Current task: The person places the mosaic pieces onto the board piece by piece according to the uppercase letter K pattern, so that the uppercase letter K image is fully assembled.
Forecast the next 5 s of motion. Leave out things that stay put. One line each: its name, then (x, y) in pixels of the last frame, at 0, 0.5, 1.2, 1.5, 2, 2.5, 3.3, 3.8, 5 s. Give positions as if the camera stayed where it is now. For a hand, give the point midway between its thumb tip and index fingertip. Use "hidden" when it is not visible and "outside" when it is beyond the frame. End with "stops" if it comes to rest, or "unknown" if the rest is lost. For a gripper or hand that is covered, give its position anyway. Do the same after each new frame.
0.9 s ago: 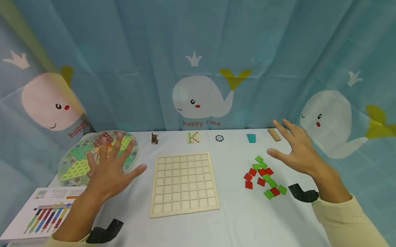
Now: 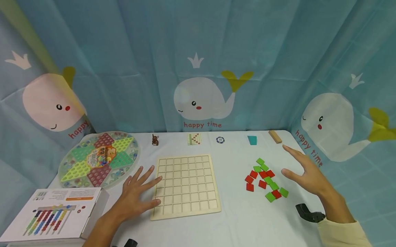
green square mosaic tile: (283, 192) (283, 192) (283, 192) (283, 190) (285, 182) (268, 175) (222, 158) (197, 159) (170, 161)
left hand: (155, 190) (158, 202) (158, 205) stops
right hand: (281, 159) (284, 172) (280, 192) (282, 194) (284, 185) (267, 177) (221, 158) (195, 159) (166, 161)

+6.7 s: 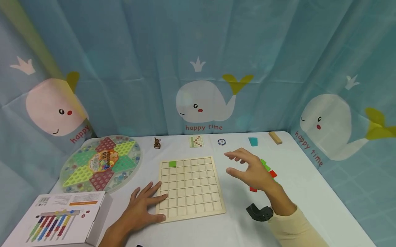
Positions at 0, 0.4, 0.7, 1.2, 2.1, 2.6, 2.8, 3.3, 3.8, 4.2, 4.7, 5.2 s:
green square mosaic tile: (273, 197) (273, 197) (273, 197) (273, 197) (272, 190) (269, 178) (263, 176) (239, 169) (212, 163) (190, 163) (177, 165) (173, 170)
right hand: (222, 164) (253, 171) (265, 180) (272, 194) (270, 193) (267, 181) (262, 179) (236, 172) (208, 166) (186, 165) (172, 167) (169, 171)

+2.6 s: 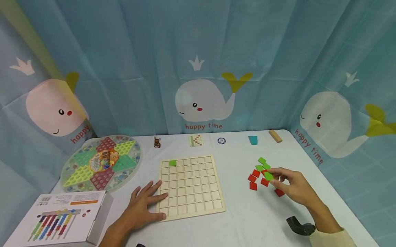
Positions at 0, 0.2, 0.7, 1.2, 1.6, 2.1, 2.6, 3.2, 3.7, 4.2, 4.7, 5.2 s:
green square mosaic tile: (269, 176) (263, 174) (238, 167) (211, 162) (189, 162) (177, 164) (173, 169) stops
right hand: (267, 179) (261, 177) (236, 170) (208, 164) (185, 164) (171, 166) (169, 170) (172, 165) (195, 165) (228, 170) (269, 173) (275, 182)

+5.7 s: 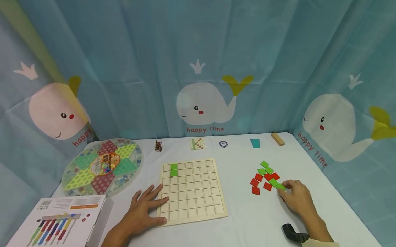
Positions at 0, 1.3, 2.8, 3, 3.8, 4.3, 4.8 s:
green square mosaic tile: (280, 187) (263, 170) (176, 168) (175, 173) (175, 179) stops
right hand: (280, 190) (260, 172) (171, 169) (170, 173) (168, 181) (186, 171) (227, 163)

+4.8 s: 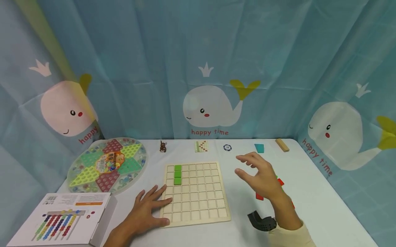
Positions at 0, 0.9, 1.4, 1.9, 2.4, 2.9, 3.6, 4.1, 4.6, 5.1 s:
green square mosaic tile: (278, 188) (278, 188) (278, 188) (278, 188) (279, 187) (284, 178) (252, 172) (223, 170) (197, 175) (182, 181)
right hand: (233, 166) (275, 174) (277, 187) (278, 193) (279, 191) (282, 180) (249, 175) (219, 173) (193, 177) (177, 184)

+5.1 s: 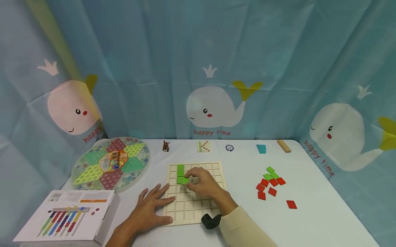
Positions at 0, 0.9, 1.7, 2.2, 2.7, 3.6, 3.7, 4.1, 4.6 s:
green square mosaic tile: (185, 180) (180, 187) stops
green square mosaic tile: (275, 176) (275, 176) (275, 176) (275, 176) (275, 176) (275, 174) (276, 174) (276, 173) (280, 164)
right hand: (180, 183) (176, 189) (205, 172) (257, 161) (276, 164) (276, 176) (276, 176) (276, 175) (280, 164)

